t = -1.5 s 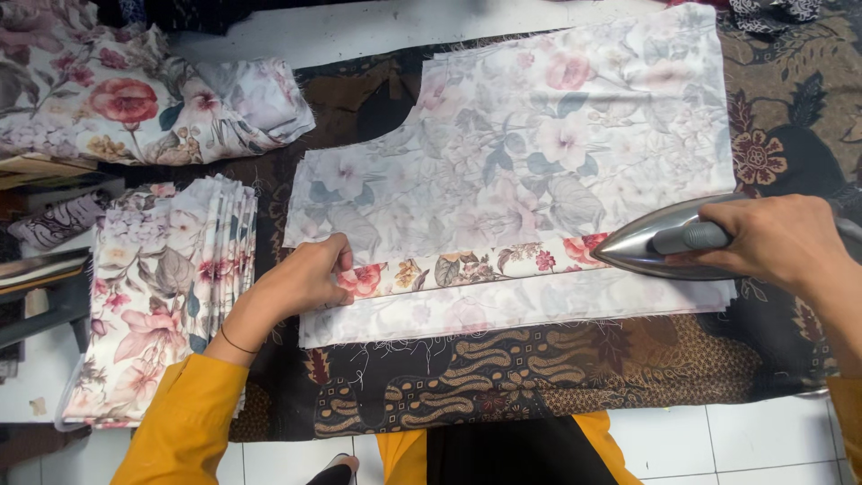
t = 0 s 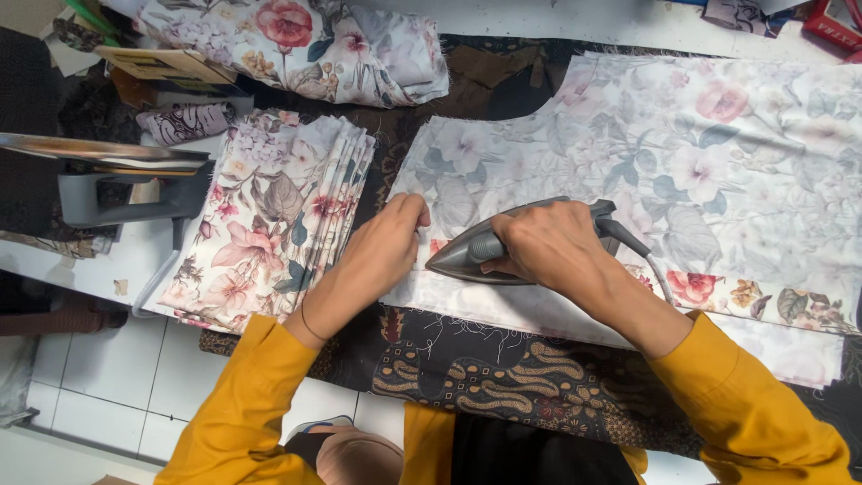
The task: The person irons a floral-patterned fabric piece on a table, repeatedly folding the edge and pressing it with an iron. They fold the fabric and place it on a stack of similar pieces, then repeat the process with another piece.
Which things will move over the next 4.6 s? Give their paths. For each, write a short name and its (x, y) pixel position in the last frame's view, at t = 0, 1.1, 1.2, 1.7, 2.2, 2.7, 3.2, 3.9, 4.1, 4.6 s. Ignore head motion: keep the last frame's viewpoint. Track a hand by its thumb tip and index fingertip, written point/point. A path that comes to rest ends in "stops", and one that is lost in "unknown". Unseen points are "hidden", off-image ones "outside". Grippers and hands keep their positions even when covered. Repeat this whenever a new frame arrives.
gray clothes iron: (512, 251) (843, 311) outside outside (715, 270) (802, 300) outside outside stops
floral fabric piece: (646, 189) (616, 178) (625, 179) (600, 183) (636, 186) (631, 185) (601, 186) (739, 200) (817, 203) (781, 189)
left hand: (405, 235)/(417, 219) (430, 270)/(423, 253) (433, 266)/(427, 252) (413, 264)/(413, 254) (421, 271)/(435, 257) (422, 270)/(434, 263) (404, 262)/(415, 252) (619, 205)/(634, 193) (734, 239)/(763, 203) (629, 289)/(646, 257)
right hand: (486, 271)/(515, 240) (754, 312)/(785, 290) (799, 320)/(818, 292) (853, 326)/outside (650, 283)/(683, 257) (706, 300)/(737, 272) outside outside (767, 303)/(783, 276) (679, 279)/(673, 250)

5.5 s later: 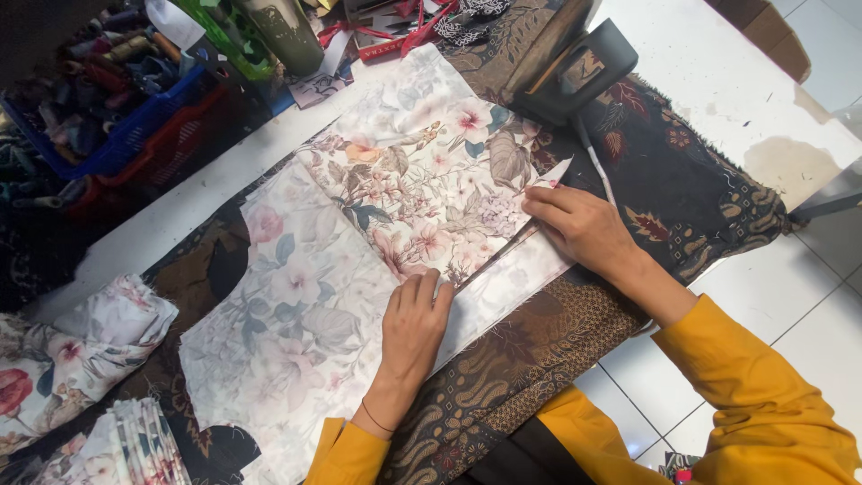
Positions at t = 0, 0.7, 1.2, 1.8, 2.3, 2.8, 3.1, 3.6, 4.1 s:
floral fabric piece: (431, 182) (427, 190) (418, 195) (363, 237) (433, 363) (416, 296) (418, 278) (244, 361) outside
left hand: (436, 305)/(440, 288) (430, 330)/(436, 304) (414, 332)/(415, 320) (363, 306)/(363, 291) (399, 443)/(390, 422) (345, 281)/(316, 267) (370, 289)/(349, 283) (262, 426)/(232, 416) outside
right hand: (537, 223)/(528, 206) (540, 235)/(530, 219) (542, 239)/(535, 226) (523, 199)/(506, 184) (606, 297)/(598, 283) (458, 202)/(454, 184) (478, 202)/(472, 165) (372, 162)/(371, 168) outside

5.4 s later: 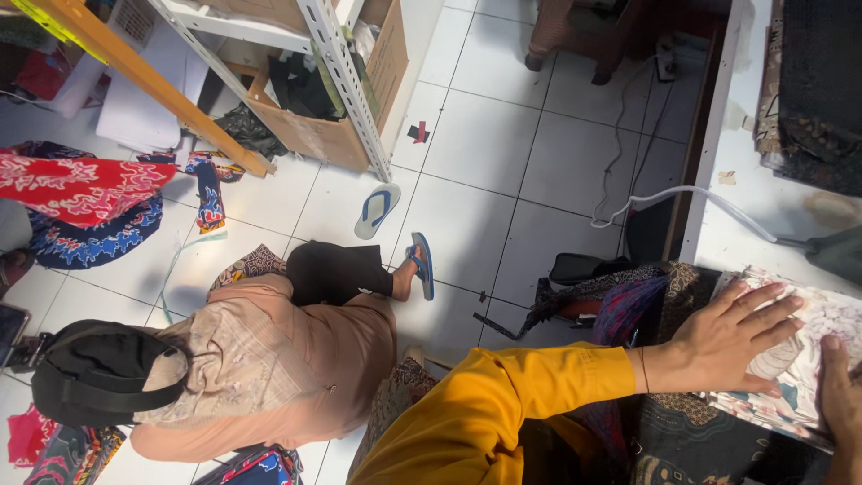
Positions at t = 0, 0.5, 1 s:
floral fabric piece: (788, 357) outside outside
left hand: (777, 393)/(796, 316) (811, 387)/(839, 363) outside
right hand: (831, 331)/(812, 348) (818, 459)/outside outside

